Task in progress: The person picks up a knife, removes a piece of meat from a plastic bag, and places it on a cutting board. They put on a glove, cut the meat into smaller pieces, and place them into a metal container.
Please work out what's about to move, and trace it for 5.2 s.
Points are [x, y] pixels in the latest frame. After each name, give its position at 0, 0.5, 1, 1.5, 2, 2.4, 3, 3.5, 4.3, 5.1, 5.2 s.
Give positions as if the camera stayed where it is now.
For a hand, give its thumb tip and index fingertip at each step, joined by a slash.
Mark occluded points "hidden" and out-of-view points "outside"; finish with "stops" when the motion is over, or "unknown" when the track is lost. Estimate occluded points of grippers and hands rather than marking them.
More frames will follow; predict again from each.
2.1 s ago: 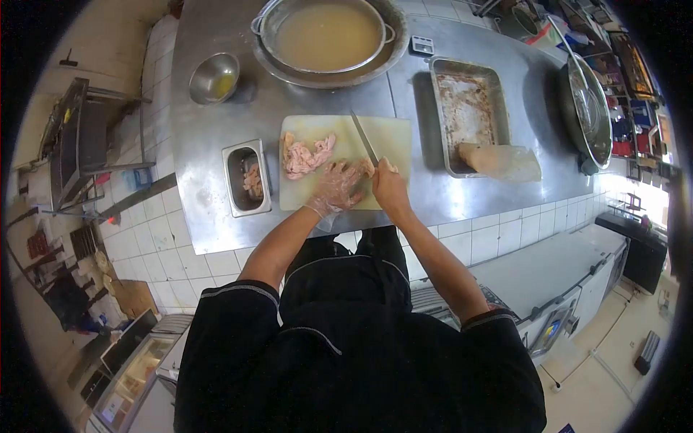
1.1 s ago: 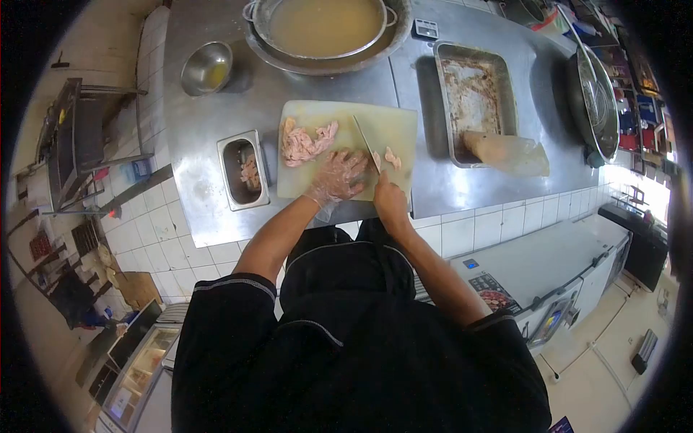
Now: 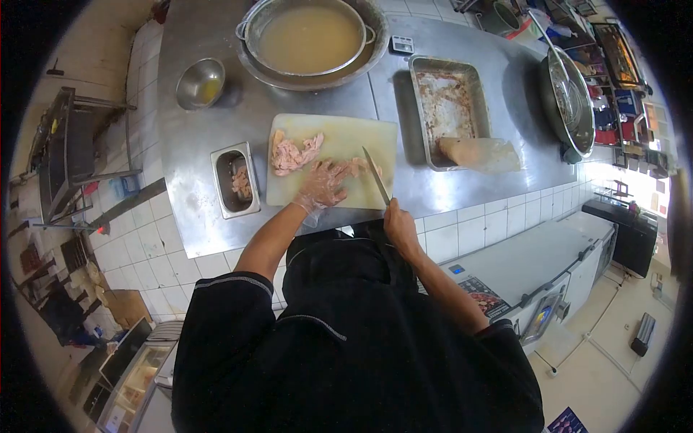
kitchen knife: [379, 182] [343, 150] [354, 165] [384, 199] [392, 172] [377, 182] [376, 188] [379, 185] [370, 158] [373, 176] [374, 174]
small portion of raw meat: [355, 167] [353, 169] [358, 168] [362, 169] [366, 165] [364, 172] [361, 175] [365, 172] [363, 166] [370, 168] [371, 168]
left hand: [344, 193]/[350, 168] [346, 192]/[348, 169] [343, 193]/[349, 170] [343, 193]/[347, 171] [363, 195]/[365, 166] [362, 198]/[363, 172] [362, 204]/[352, 179] [367, 197]/[360, 166] [365, 193]/[358, 159] [365, 192]/[355, 167] [364, 191]/[354, 166]
right hand: [388, 209]/[392, 208] [363, 175]/[362, 161] [374, 187]/[375, 175] [402, 225]/[406, 223] [399, 198]/[403, 197] [393, 205]/[397, 203] [389, 214]/[393, 212] [390, 213]/[394, 210] [375, 188]/[382, 178] [386, 205]/[389, 197] [385, 203]/[387, 195]

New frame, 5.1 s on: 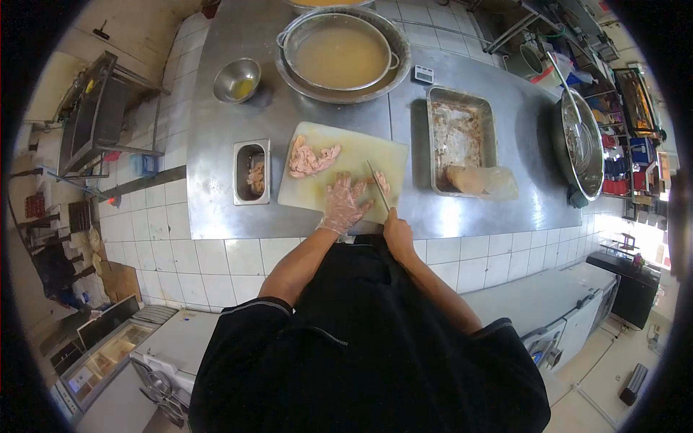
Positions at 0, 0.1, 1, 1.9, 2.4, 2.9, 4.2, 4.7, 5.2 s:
kitchen knife: [380, 191] [380, 189] [437, 208] [436, 210] [435, 207] [403, 199] [415, 209] stops
small portion of raw meat: [378, 182] [378, 182] [378, 185] [377, 178] [359, 195] [248, 160] hidden hidden hidden
left hand: [369, 204]/[364, 178] [369, 202]/[363, 178] [372, 196]/[369, 189] [385, 187]/[385, 179] [364, 193]/[363, 194] [260, 162]/[257, 161] [320, 198]/[285, 181] [319, 195]/[295, 183] [306, 206]/[284, 192]
right hand: [388, 219]/[391, 213] [387, 217]/[391, 211] [432, 233]/[433, 236] [432, 234]/[433, 237] [432, 233]/[433, 235] [406, 227]/[408, 226] [412, 238]/[414, 240] [405, 233]/[408, 234] [409, 231]/[413, 232]

